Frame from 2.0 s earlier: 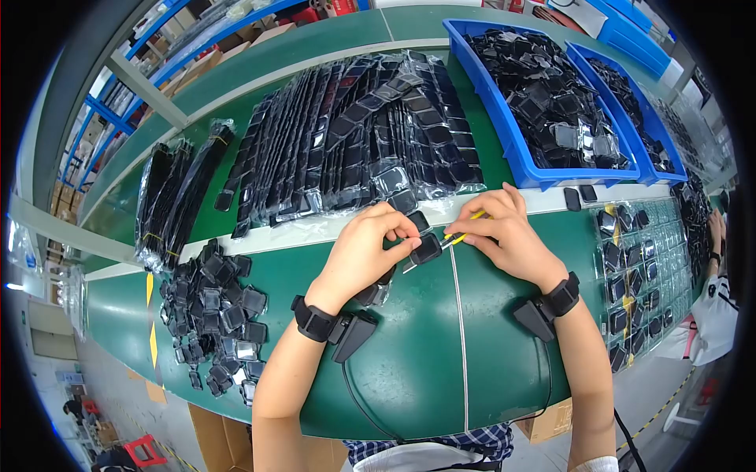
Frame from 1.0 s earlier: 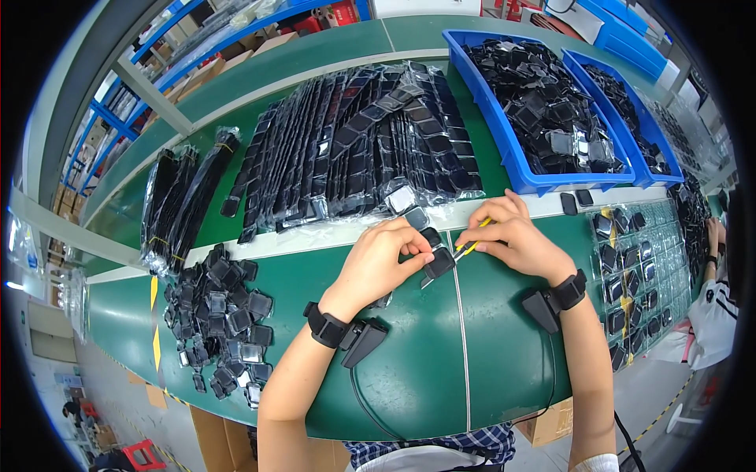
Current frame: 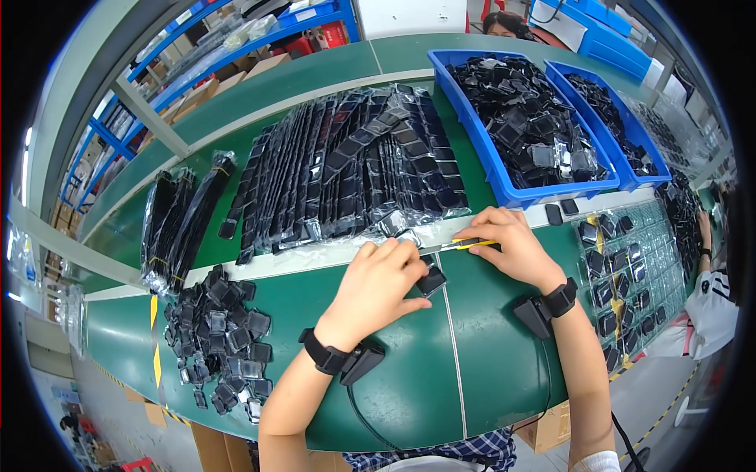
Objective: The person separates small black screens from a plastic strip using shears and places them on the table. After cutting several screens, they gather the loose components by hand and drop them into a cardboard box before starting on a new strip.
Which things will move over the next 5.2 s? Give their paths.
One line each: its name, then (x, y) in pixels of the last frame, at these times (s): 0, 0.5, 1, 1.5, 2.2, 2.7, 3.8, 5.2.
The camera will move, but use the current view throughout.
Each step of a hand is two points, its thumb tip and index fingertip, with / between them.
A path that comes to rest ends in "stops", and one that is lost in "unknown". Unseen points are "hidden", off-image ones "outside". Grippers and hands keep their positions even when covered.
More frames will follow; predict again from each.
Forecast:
yellow utility knife: (458, 245) (445, 266) (433, 267) (455, 268) (442, 248) (441, 268) (442, 273) (450, 252)
short plastic strip of black screens: (410, 245) (406, 247) (405, 250) (401, 253) (403, 253) (415, 260) hidden (418, 271)
left hand: (427, 300)/(420, 276) (399, 272)/(399, 262) (402, 270)/(399, 262) (392, 271)/(390, 265) (402, 298)/(405, 273) (408, 271)/(410, 261) unknown
right hand: (473, 252)/(460, 239) (465, 269)/(449, 259) (451, 264)/(436, 255) (470, 265)/(455, 259) (460, 255)/(446, 242) (461, 269)/(445, 260) (458, 273)/(444, 269) (458, 259)/(451, 244)

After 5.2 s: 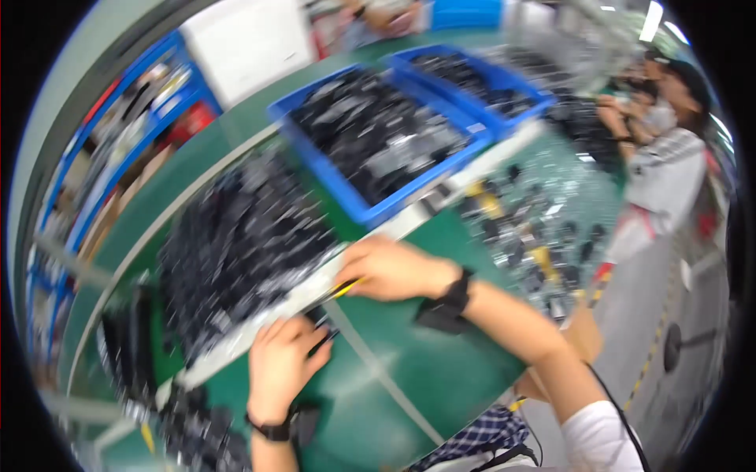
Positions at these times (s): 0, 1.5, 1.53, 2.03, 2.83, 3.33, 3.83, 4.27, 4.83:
yellow utility knife: (343, 290) (337, 316) (339, 312) (357, 313) (380, 307) (370, 303) (368, 302) (371, 305) (375, 300)
short plastic strip of black screens: (319, 321) (326, 334) (329, 331) (335, 336) (334, 343) hidden hidden hidden hidden
bunch of cut black screens: (295, 373) (295, 373) (295, 373) (295, 373) (304, 347) (290, 372) (275, 399) hidden hidden
left hand: (326, 348)/(321, 333) (317, 333)/(312, 325) (318, 334)/(314, 326) (325, 337)/(321, 327) (331, 348)/(329, 331) (311, 367)/(302, 364) (303, 394)/(283, 386) (234, 380)/(226, 384) (235, 285)/(217, 266)
right hand: (354, 293)/(341, 283) (348, 315)/(335, 310) (349, 316)/(337, 311) (369, 317)/(356, 312) (391, 304)/(375, 302) (380, 305)/(366, 301) (377, 305)/(364, 302) (383, 304)/(368, 301) (387, 301)/(370, 295)

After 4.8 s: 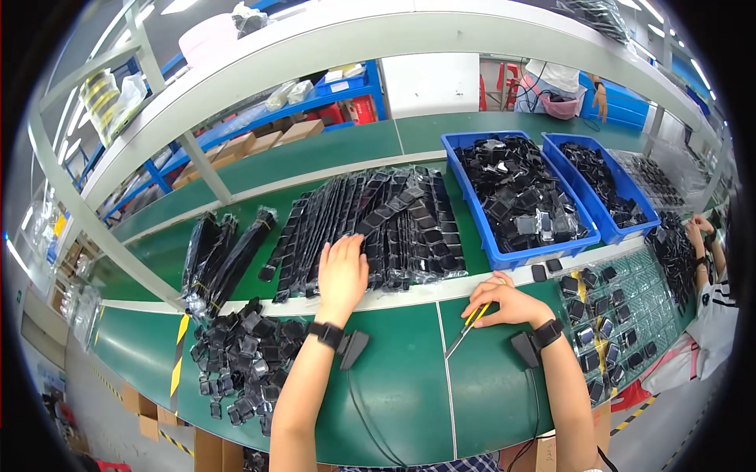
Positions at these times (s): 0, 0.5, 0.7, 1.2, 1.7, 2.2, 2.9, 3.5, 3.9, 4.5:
yellow utility knife: (468, 326) (467, 325) (466, 326) (466, 325) (467, 328) (437, 309) (425, 319) (423, 319) (426, 319) (439, 300)
long plastic strip of black screens: (387, 209) (403, 226) (413, 238) (384, 234) (388, 264) stops
small black screen: hidden hidden hidden hidden hidden hidden (397, 323) (400, 324) (402, 324) (367, 333)
left hand: (363, 258)/(357, 236) (377, 249)/(379, 226) (384, 258)/(396, 239) (385, 236)/(386, 210) (392, 309)/(390, 274) (394, 357)/(393, 307) (398, 321)/(395, 314) (395, 323)/(392, 315) (396, 322)/(393, 315) (381, 340)/(380, 319)
right hand: (476, 330)/(466, 319) (474, 330)/(466, 319) (474, 331)/(465, 321) (475, 330)/(467, 320) (475, 331)/(468, 321) (451, 314)/(447, 301) (445, 320)/(431, 311) (436, 321)/(425, 313) (437, 323)/(428, 314) (453, 306)/(445, 292)

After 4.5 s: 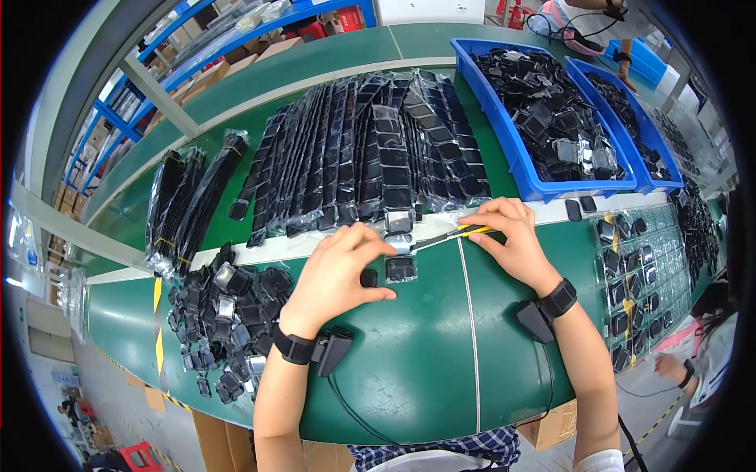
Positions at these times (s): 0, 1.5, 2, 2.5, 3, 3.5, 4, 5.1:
yellow utility knife: (456, 234) (461, 260) (451, 243) (447, 259) (443, 259) (460, 238) (451, 237) (453, 248)
long plastic strip of black screens: (397, 195) (409, 206) (409, 205) (408, 197) stops
small black screen: hidden hidden (412, 277) (414, 266) (419, 266) (370, 285) hidden hidden
left hand: (386, 287)/(384, 261) (388, 264)/(385, 257) (401, 294)/(405, 270) (409, 261)/(406, 251) (411, 259)/(407, 250) (371, 276)/(369, 266) (413, 275)/(416, 265) (414, 246)/(411, 239)
right hand: (473, 242)/(464, 225) (476, 264)/(467, 252) (465, 250)/(457, 233) (463, 266)/(450, 254) (461, 259)/(447, 252) (479, 244)/(466, 229) (473, 245)/(462, 230) (471, 249)/(456, 241)

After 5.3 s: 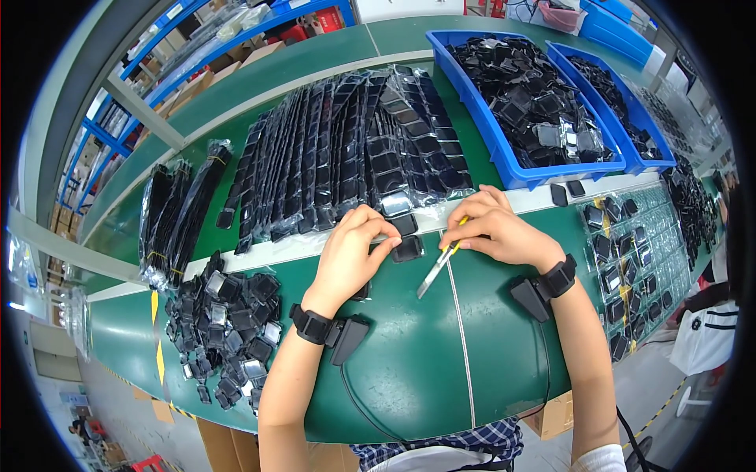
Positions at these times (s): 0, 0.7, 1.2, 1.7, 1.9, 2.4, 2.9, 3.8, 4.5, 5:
yellow utility knife: (445, 256) (444, 209) (439, 244) (429, 245) (434, 250) (445, 227) (443, 226) (440, 249) (443, 250) (448, 254)
long plastic strip of black screens: (393, 195) (393, 197) (395, 205) (394, 204) (392, 204) (396, 210) (396, 209) (400, 218) (407, 220) (410, 226)
small black screen: (408, 248) (382, 288) (382, 288) (382, 288) (382, 288) hidden hidden hidden hidden hidden
small black screen: hidden (410, 247) (412, 253) (409, 254) (405, 254) (372, 285) (376, 286) (384, 288) (384, 288) hidden
left hand: (396, 243)/(392, 236) (405, 269)/(405, 246) (403, 251)/(400, 247) (400, 248)/(393, 242) (395, 246)/(390, 240) (377, 285)/(377, 269) (408, 266)/(410, 256) (408, 254)/(397, 246) (408, 255)/(401, 247) (414, 262)/(414, 252)
right hand: (463, 248)/(447, 244) (462, 222)/(449, 206) (455, 249)/(440, 238) (445, 247)/(429, 239) (452, 247)/(437, 241) (464, 232)/(449, 218) (461, 233)/(448, 218) (456, 251)/(442, 244) (457, 252)/(442, 245) (461, 256)/(446, 251)

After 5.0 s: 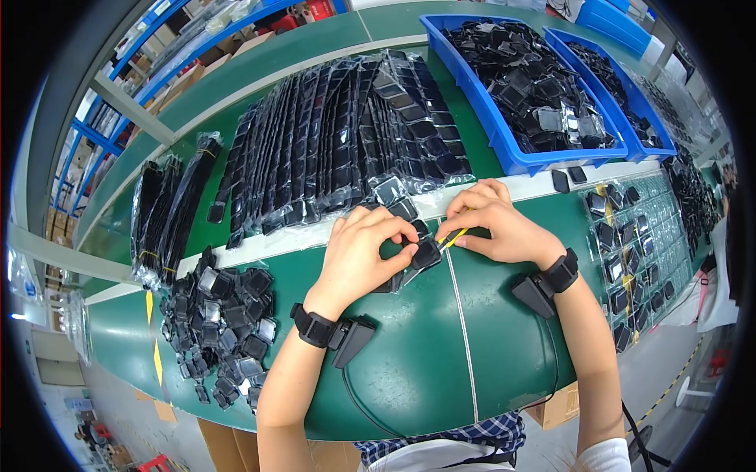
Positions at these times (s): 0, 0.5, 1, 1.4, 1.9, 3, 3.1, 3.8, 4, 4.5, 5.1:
yellow utility knife: (445, 243) (450, 246) (469, 256) (472, 220) (456, 214) (442, 239) (442, 239) (451, 221) (445, 226) (453, 235) (453, 240)
long plastic strip of black screens: (405, 215) (409, 217) (411, 220) (410, 228) (415, 224) (413, 226) (413, 226) (409, 233) (412, 228) (417, 227) (425, 236)
small black screen: (424, 254) (428, 257) (430, 258) (392, 261) hidden hidden hidden hidden hidden hidden hidden
small black screen: hidden hidden hidden (435, 258) (438, 257) (418, 255) (419, 255) (385, 285) stops
left hand: (410, 252)/(410, 242) (411, 255)/(414, 241) (413, 257)/(410, 246) (375, 254)/(367, 250) (427, 281)/(421, 257) (411, 249)/(402, 243) (412, 250)/(402, 243) (395, 279)/(393, 252) (404, 272)/(408, 252) (412, 241)/(407, 233) (418, 248)/(412, 239)
right hand: (459, 245)/(444, 240) (463, 251)/(447, 244) (486, 253)/(470, 248) (492, 230)/(476, 218) (475, 224)/(460, 206) (459, 243)/(443, 237) (458, 242)/(443, 236) (474, 233)/(457, 216) (469, 238)/(451, 220) (467, 242)/(451, 232) (471, 242)/(453, 236)

